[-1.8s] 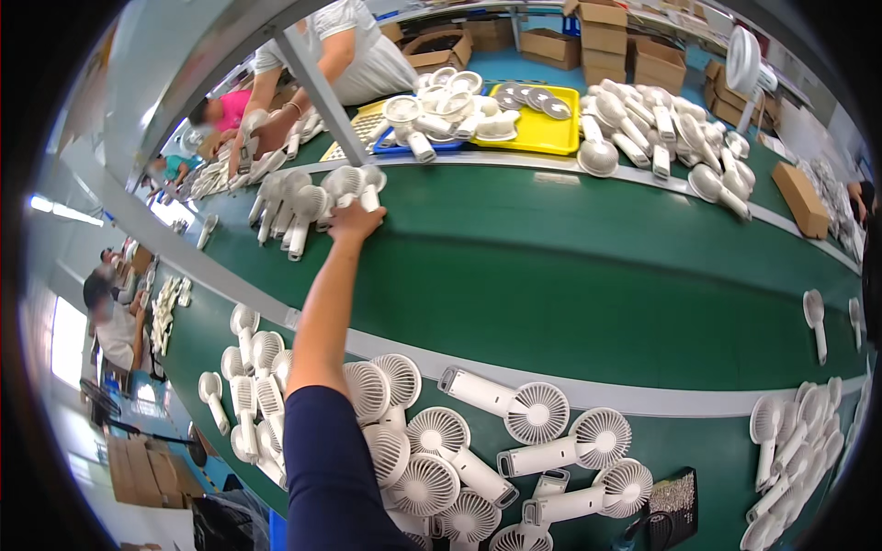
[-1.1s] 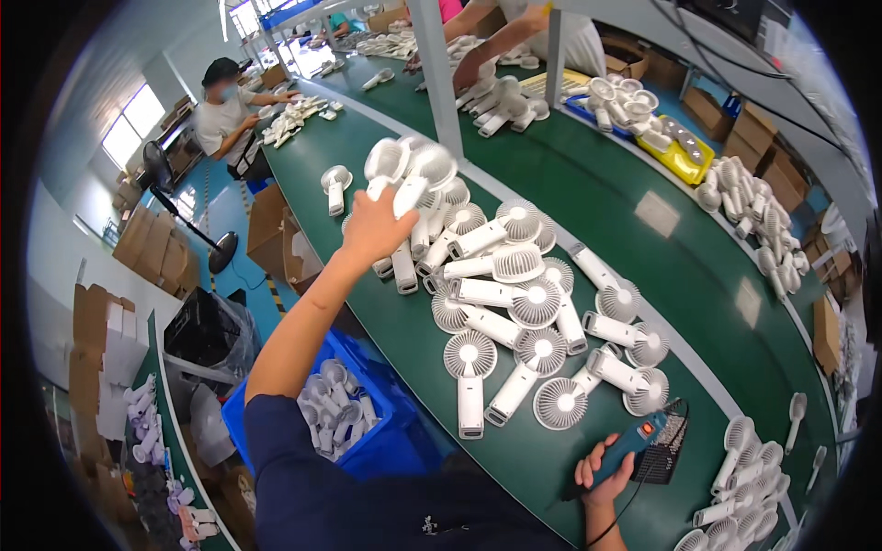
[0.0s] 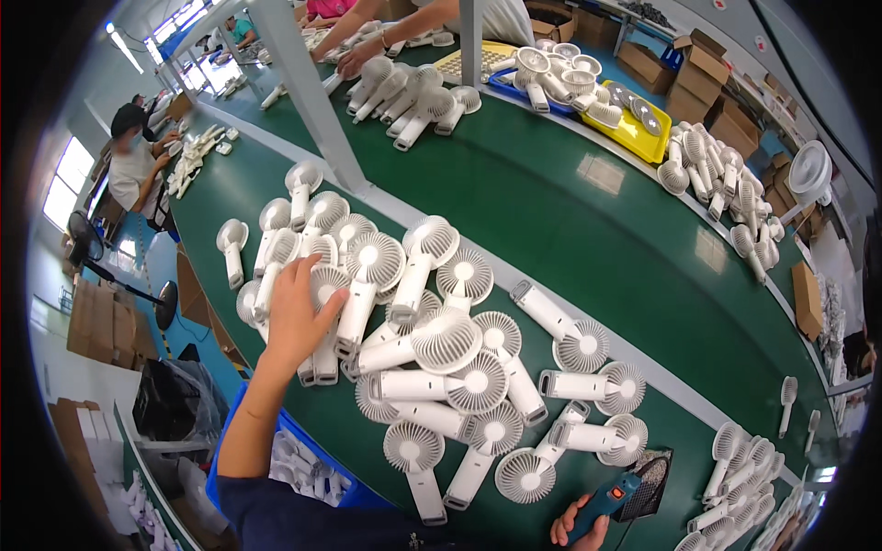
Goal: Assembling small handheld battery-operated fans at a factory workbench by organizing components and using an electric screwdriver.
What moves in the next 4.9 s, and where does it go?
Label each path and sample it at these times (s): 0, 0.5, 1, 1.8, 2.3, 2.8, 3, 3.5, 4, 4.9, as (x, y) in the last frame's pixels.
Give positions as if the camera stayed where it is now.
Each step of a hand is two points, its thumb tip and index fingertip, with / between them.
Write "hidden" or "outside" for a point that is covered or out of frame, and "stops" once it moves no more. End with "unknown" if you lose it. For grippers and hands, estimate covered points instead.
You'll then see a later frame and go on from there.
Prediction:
bunch of white handheld fans: (420, 113) (427, 118) (428, 127) (286, 217) (298, 250) (300, 256) (300, 256) hidden hidden hidden
white handheld fan: hidden hidden hidden hidden (235, 256) (230, 249) (266, 234) (268, 227) (268, 227) hidden
bunch of white handheld fans: hidden hidden hidden (407, 91) (407, 91) (407, 91) (407, 91) (407, 91) (412, 103) (425, 160)
left hand: (338, 293)/(318, 256) (428, 148)/(416, 111) (426, 146)/(404, 132) (285, 287)/(269, 269) (304, 293)/(293, 290) (241, 266)/(231, 269) (278, 246)/(257, 233) (389, 165)/(381, 138) (428, 137)/(411, 121) (393, 194)/(387, 173)
right hand: (606, 517)/(582, 501) (586, 520)/(574, 507) (590, 522)/(572, 507) (625, 494)/(599, 486) (626, 490)/(600, 484) (624, 495)/(598, 486) (621, 500)/(596, 490) (603, 513)/(584, 495) (588, 522)/(573, 505) (612, 509)/(591, 496)

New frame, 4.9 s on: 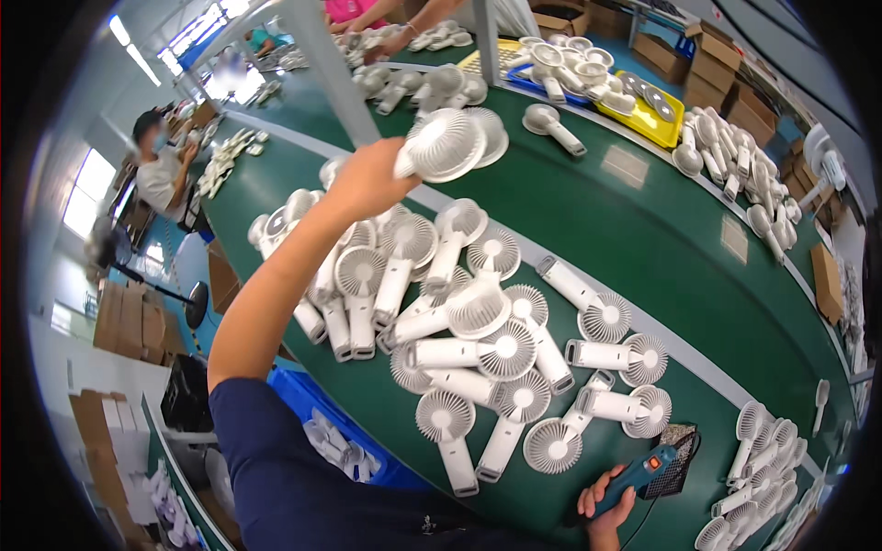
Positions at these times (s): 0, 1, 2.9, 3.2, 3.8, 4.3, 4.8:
bunch of white handheld fans: (444, 147) (314, 220) (313, 227) stops
white handheld fan: (480, 351) (480, 351) (555, 385) stops
bunch of white handheld fans: hidden (461, 98) (461, 98) (461, 98) (480, 106) (503, 117) (513, 136)
left hand: (415, 179)/(408, 160) (301, 248)/(292, 234) (545, 380)/(557, 351) (502, 190)/(486, 149) (487, 136)/(462, 108) (499, 140)/(493, 115) (503, 158)/(493, 140)

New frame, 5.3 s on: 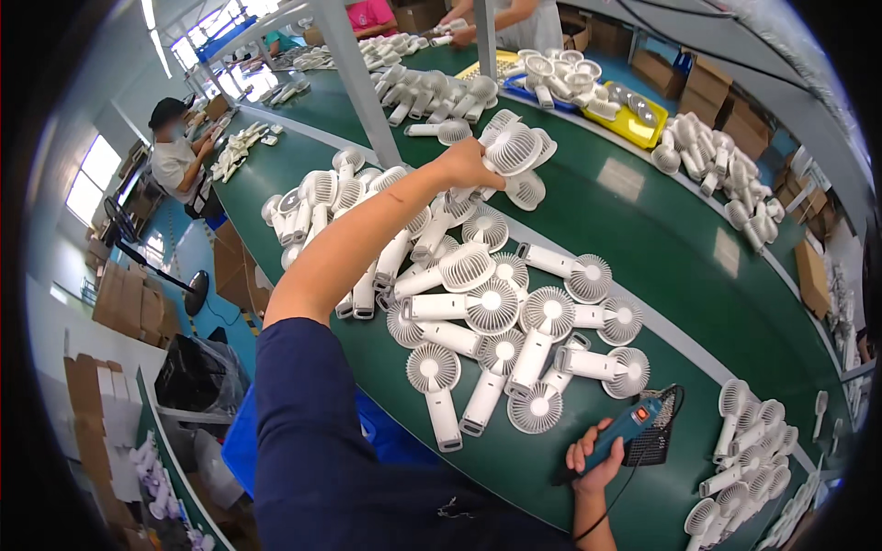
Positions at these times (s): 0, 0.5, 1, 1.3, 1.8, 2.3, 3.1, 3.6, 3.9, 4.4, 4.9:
bunch of white handheld fans: (507, 154) (372, 226) (349, 229) (369, 216) (363, 210) (360, 195) (360, 195) (360, 195) (360, 195) (360, 195) hidden
white handheld fan: hidden hidden hidden hidden hidden (583, 252) (581, 283) stops
white handheld fan: (441, 131) (441, 131) (441, 131) (441, 131) (441, 131) (441, 131) (480, 140) (527, 115) (533, 116) (538, 129) (567, 153)
white handheld fan: hidden hidden hidden hidden hidden (513, 99) (513, 99) (514, 98) (514, 97) (517, 110) (526, 123)
left hand: (498, 187)/(482, 171) (394, 272)/(386, 255) (373, 269)/(357, 247) (385, 252)/(366, 227) (384, 246)/(362, 216) (560, 261)/(575, 233) (457, 164)/(465, 132) (518, 139)/(505, 123) (518, 132)/(511, 112) (520, 146)/(505, 131) (544, 187)/(529, 157)

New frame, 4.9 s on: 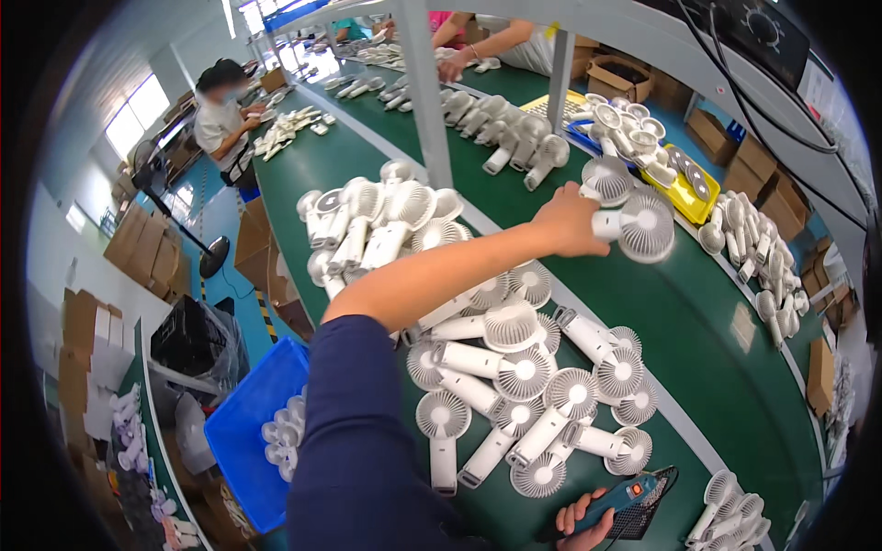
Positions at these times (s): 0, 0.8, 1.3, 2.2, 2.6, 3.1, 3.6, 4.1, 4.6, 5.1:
teal electric screwdriver: (613, 501) (617, 503) (612, 510) (595, 512) (586, 511) (583, 496) (602, 512) (592, 490) stops
white handheld fan: (633, 226) (341, 164) (376, 160) (404, 152) (428, 146) hidden hidden hidden hidden hidden
white handheld fan: (601, 186) (309, 173) (346, 169) (375, 160) (400, 152) hidden hidden hidden hidden hidden
bunch of white handheld fans: (535, 149) (535, 149) (535, 149) (535, 149) (535, 149) (561, 150) (621, 179) (566, 330) (530, 331) hidden
left hand: (599, 251)/(590, 216) (340, 186)/(318, 187) (371, 175)/(348, 183) (446, 116)/(434, 117) (560, 185)/(554, 162) (572, 186)/(560, 170) (604, 188)/(600, 183) (543, 377)/(546, 339) (528, 380)/(525, 351) (461, 331)/(450, 289)
right hand: (618, 508)/(596, 493) (619, 507)/(600, 493) (605, 518)/(591, 501) (586, 519)/(580, 501) (565, 517)/(568, 499) (563, 507)/(564, 490) (587, 513)/(581, 493) (587, 493)/(576, 480) (587, 491)/(576, 478) (595, 492)/(582, 480)

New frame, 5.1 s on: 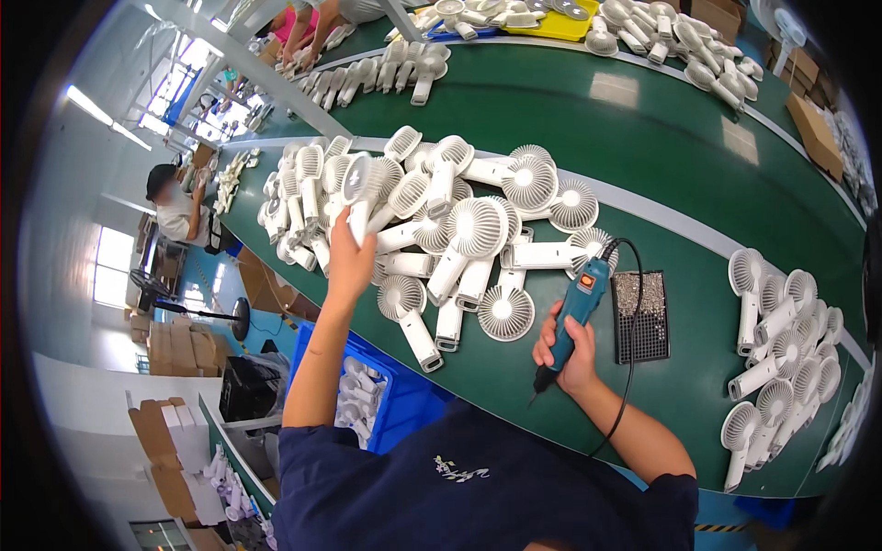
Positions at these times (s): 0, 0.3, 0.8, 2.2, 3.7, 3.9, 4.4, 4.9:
teal electric screwdriver: (575, 313) (578, 313) (596, 310) (600, 318) (594, 312) (605, 319) (602, 315) (600, 327)
white handheld fan: (360, 193) (365, 199) (358, 244) (349, 298) stops
bunch of white handheld fans: (427, 69) (427, 69) (427, 69) (427, 69) (451, 66) (479, 51) (274, 214) (272, 196)
left hand: (375, 232)/(353, 208) (391, 244)/(359, 218) (402, 264)/(362, 246) (376, 316)/(342, 301) (461, 73)/(438, 66) (483, 73)/(459, 69) (296, 231)/(288, 224) (286, 204)/(280, 204)
right hand: (570, 316)/(554, 310) (580, 308)/(560, 303) (606, 295)/(582, 292) (608, 306)/(586, 298) (599, 319)/(579, 311) (614, 318)/(593, 308) (612, 301)/(593, 294) (615, 312)/(598, 302)

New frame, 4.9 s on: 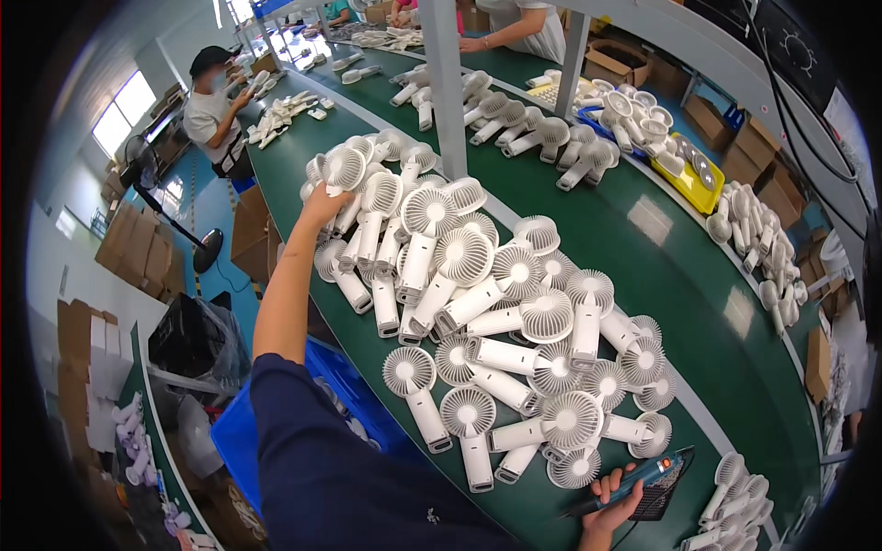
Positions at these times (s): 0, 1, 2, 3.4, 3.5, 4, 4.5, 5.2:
bunch of white handheld fans: (336, 175) (313, 201) hidden hidden hidden hidden hidden hidden
white handheld fan: hidden (285, 201) (287, 207) (297, 215) (295, 216) (282, 205) (377, 141) (388, 141)
left hand: (348, 196)/(338, 189) (303, 200)/(301, 204) (284, 208)/(271, 210) (299, 220)/(274, 222) (300, 222)/(275, 223) (291, 212)/(287, 219) (382, 157)/(365, 160) (394, 143)/(377, 136)

